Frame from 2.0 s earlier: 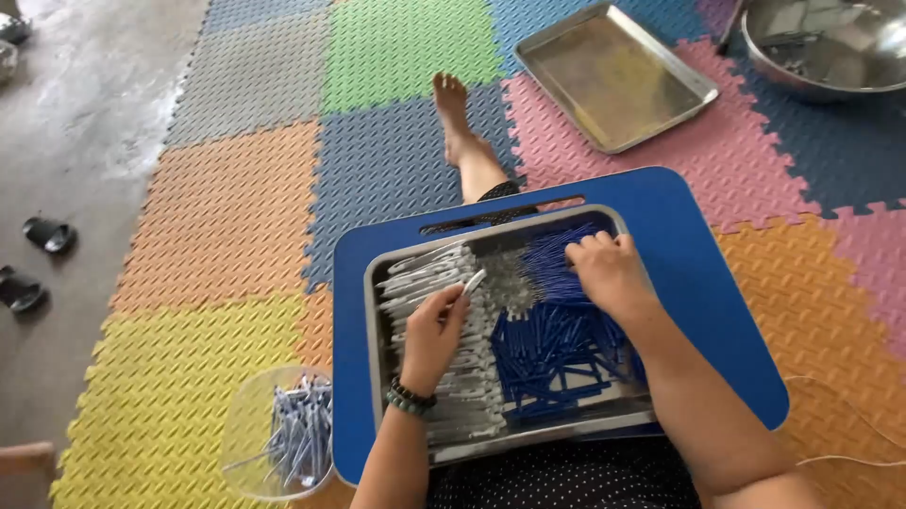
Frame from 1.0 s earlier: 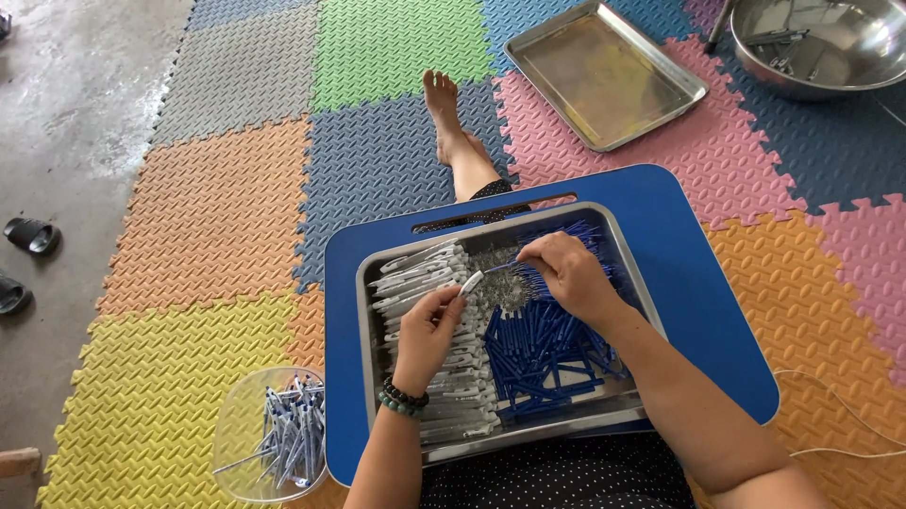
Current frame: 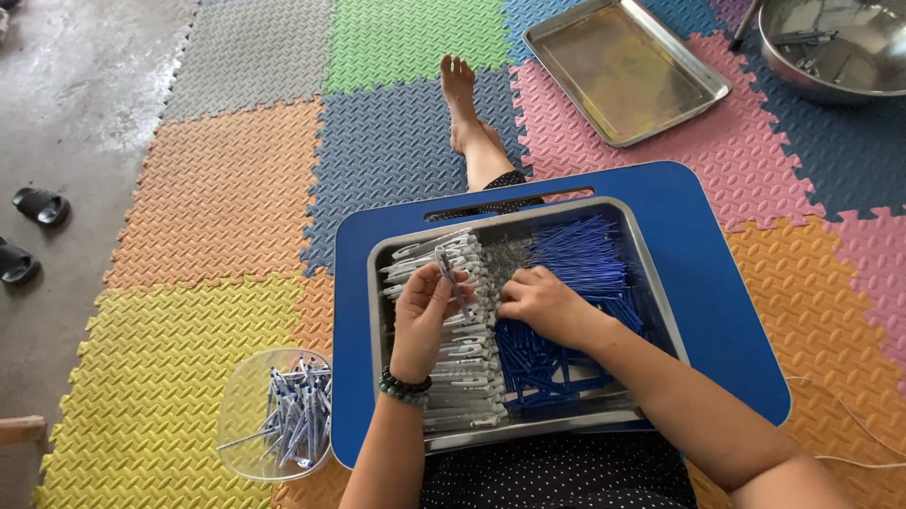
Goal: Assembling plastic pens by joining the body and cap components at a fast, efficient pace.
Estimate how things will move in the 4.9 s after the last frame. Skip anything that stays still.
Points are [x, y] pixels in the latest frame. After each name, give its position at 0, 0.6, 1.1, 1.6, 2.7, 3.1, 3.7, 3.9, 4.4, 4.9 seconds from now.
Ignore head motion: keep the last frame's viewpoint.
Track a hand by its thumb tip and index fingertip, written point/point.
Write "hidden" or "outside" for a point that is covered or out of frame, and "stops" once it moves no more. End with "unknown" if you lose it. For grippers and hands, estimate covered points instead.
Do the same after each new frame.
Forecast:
white pen barrel: [449, 276] [451, 276] [483, 285] [495, 291] [507, 283] stops
blue pen plunger: hidden [518, 269] [508, 268] [522, 267] [532, 261] [534, 258] hidden hidden hidden hidden
left hand: [443, 279]/[447, 266] [455, 288]/[434, 252] [481, 304]/[483, 270] [483, 306]/[491, 285] [485, 305]/[488, 294] [490, 305]/[490, 295] [492, 306]/[492, 298] stops
right hand: [501, 310]/[506, 314] [524, 279]/[518, 268] [524, 272]/[511, 264] [535, 263]/[538, 249] [540, 256]/[536, 248] [540, 252]/[536, 245] [533, 259]/[530, 258] [530, 260]/[530, 262] stops

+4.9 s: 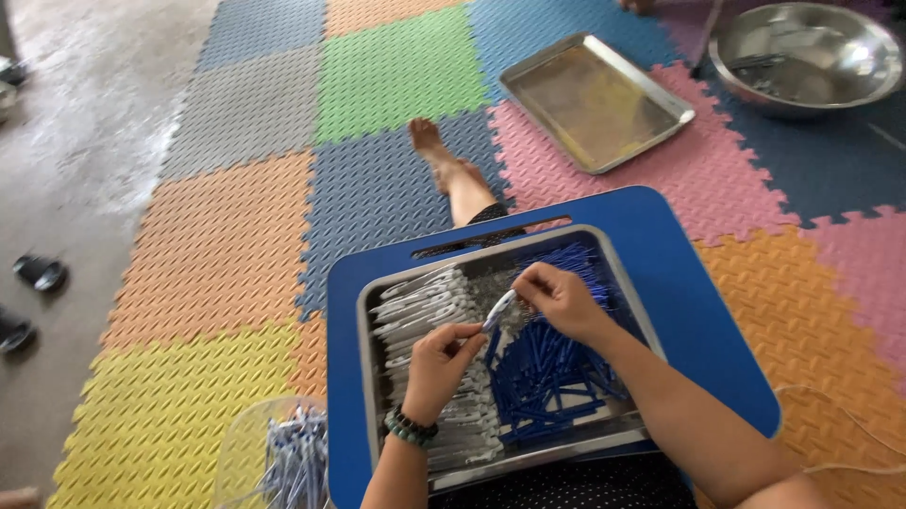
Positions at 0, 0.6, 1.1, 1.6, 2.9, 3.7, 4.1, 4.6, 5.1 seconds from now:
white pen barrel: [497, 312] [504, 314] [321, 317] hidden hidden hidden hidden hidden hidden
white pen barrel: hidden hidden hidden hidden [483, 298] [477, 309] [487, 314] stops
small metal spring: hidden hidden hidden hidden [498, 303] [503, 306] [512, 290] [510, 295] hidden
left hand: [482, 337]/[481, 331] [488, 345]/[488, 333] [320, 354]/[313, 337] [311, 386]/[306, 372] [492, 310]/[491, 299] [489, 313]/[486, 311] [481, 326]/[488, 313] stops
right hand: [517, 285]/[516, 292] [520, 283]/[535, 306] [510, 307]/[509, 303] [511, 318]/[510, 312] [505, 306]/[501, 298] [506, 307]/[504, 302] [515, 286]/[518, 289] [515, 285]/[520, 287] [514, 289]/[506, 287]

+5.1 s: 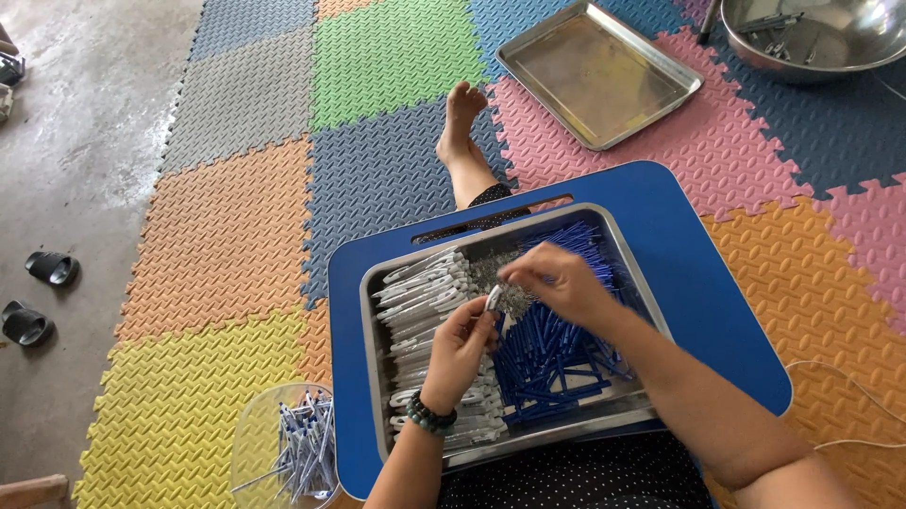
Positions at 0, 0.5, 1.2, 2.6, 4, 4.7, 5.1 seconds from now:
white pen barrel: [491, 303] [476, 306] [489, 310] [459, 300] [491, 310] stops
left hand: [484, 316]/[493, 301] [475, 318]/[481, 301] [486, 324]/[487, 303] [461, 316]/[461, 296] [482, 319]/[489, 304] stops
right hand: [510, 277]/[502, 276] [572, 269]/[574, 265] [555, 269]/[546, 268] [510, 291]/[504, 286] [512, 287]/[518, 295] [520, 290]/[518, 289] [514, 283]/[515, 289]

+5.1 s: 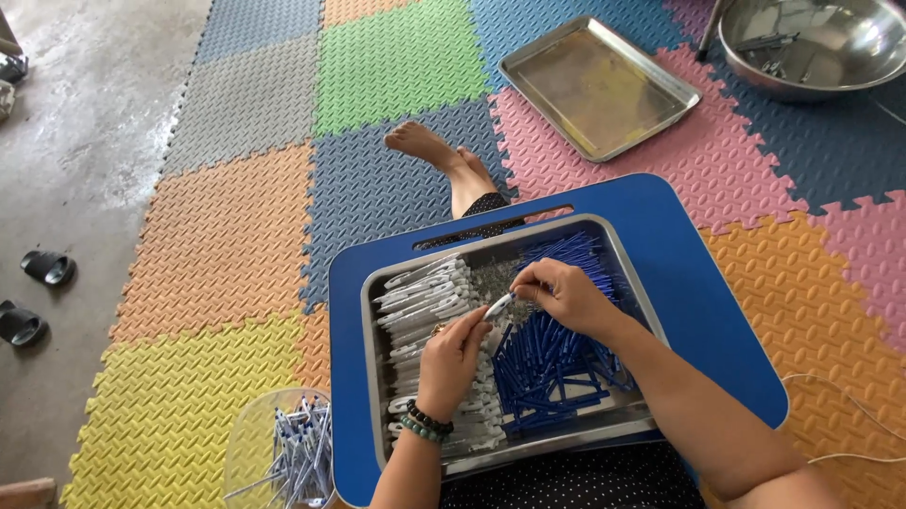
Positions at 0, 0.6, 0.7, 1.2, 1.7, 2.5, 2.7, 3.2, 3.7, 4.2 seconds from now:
white pen barrel: [495, 310] [499, 305] [499, 306] [503, 306] [505, 307] [280, 371] hidden hidden hidden hidden
white pen barrel: hidden hidden hidden hidden hidden hidden hidden hidden [446, 315] [498, 314]
left hand: [484, 324]/[488, 307] [481, 325]/[483, 314] [482, 325]/[484, 314] [485, 326]/[487, 314] [487, 327]/[488, 314] [285, 397]/[283, 393] [293, 410]/[292, 412] [425, 363]/[424, 339] [451, 334]/[446, 304] [501, 335]/[495, 301]
right hand: [516, 290]/[517, 295] [522, 282]/[524, 295] [522, 280]/[526, 298] [523, 275]/[540, 303] [523, 273]/[548, 311] [513, 324]/[515, 326] [515, 325]/[517, 329] [508, 323]/[510, 318] [508, 297]/[490, 281] [504, 287]/[505, 275]

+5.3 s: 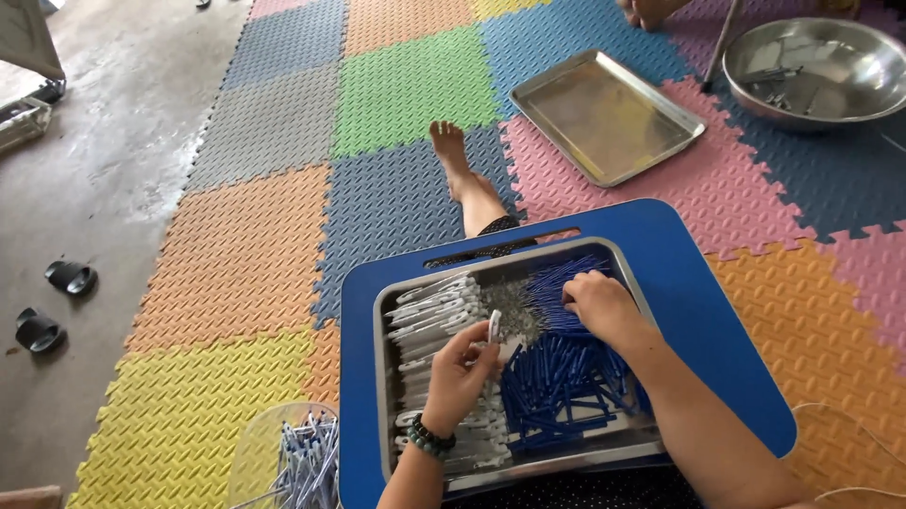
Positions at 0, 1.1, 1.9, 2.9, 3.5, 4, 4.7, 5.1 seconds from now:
white pen barrel: [493, 331] [489, 332] [504, 342] [481, 351] [482, 327] [489, 331] [497, 334] [498, 333]
thin blue ink refill: hidden [516, 301] [517, 321] hidden hidden hidden hidden hidden
left hand: [497, 352]/[494, 324] [494, 354]/[490, 325] [499, 353]/[503, 337] [480, 347]/[462, 305] [485, 348]/[485, 322] [486, 351]/[488, 327] [487, 346]/[492, 337] [489, 347]/[492, 338]
right hand: [568, 307]/[569, 303] [537, 306]/[526, 297] [529, 307]/[511, 310] [517, 360]/[514, 354] [520, 311]/[509, 301] [522, 317]/[512, 312] [528, 299]/[528, 291] [524, 305]/[522, 296]

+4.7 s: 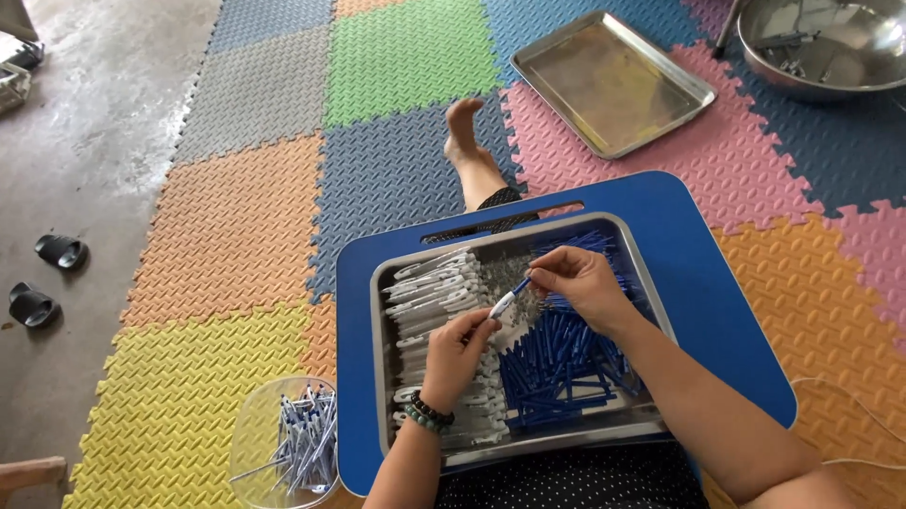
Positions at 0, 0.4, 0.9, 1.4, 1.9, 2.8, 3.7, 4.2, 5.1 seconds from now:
white pen barrel: [500, 308] [501, 308] [501, 308] [503, 300] [506, 299] [293, 382] hidden hidden hidden
white pen barrel: hidden hidden hidden hidden hidden hidden hidden [440, 305] [504, 302]
left hand: [490, 320]/[495, 312] [492, 321]/[494, 313] [490, 321]/[496, 313] [483, 318]/[488, 308] [487, 320]/[488, 311] [289, 409]/[290, 404] [428, 316]/[428, 307] [438, 315]/[432, 310] [489, 328]/[498, 315]
right hand: [532, 273]/[532, 265] [528, 279]/[525, 270] [529, 278]/[523, 272] [531, 269]/[525, 271] [527, 275]/[526, 289] [508, 313]/[513, 308] [527, 288]/[522, 279] [527, 284]/[523, 274] [519, 286]/[524, 278]

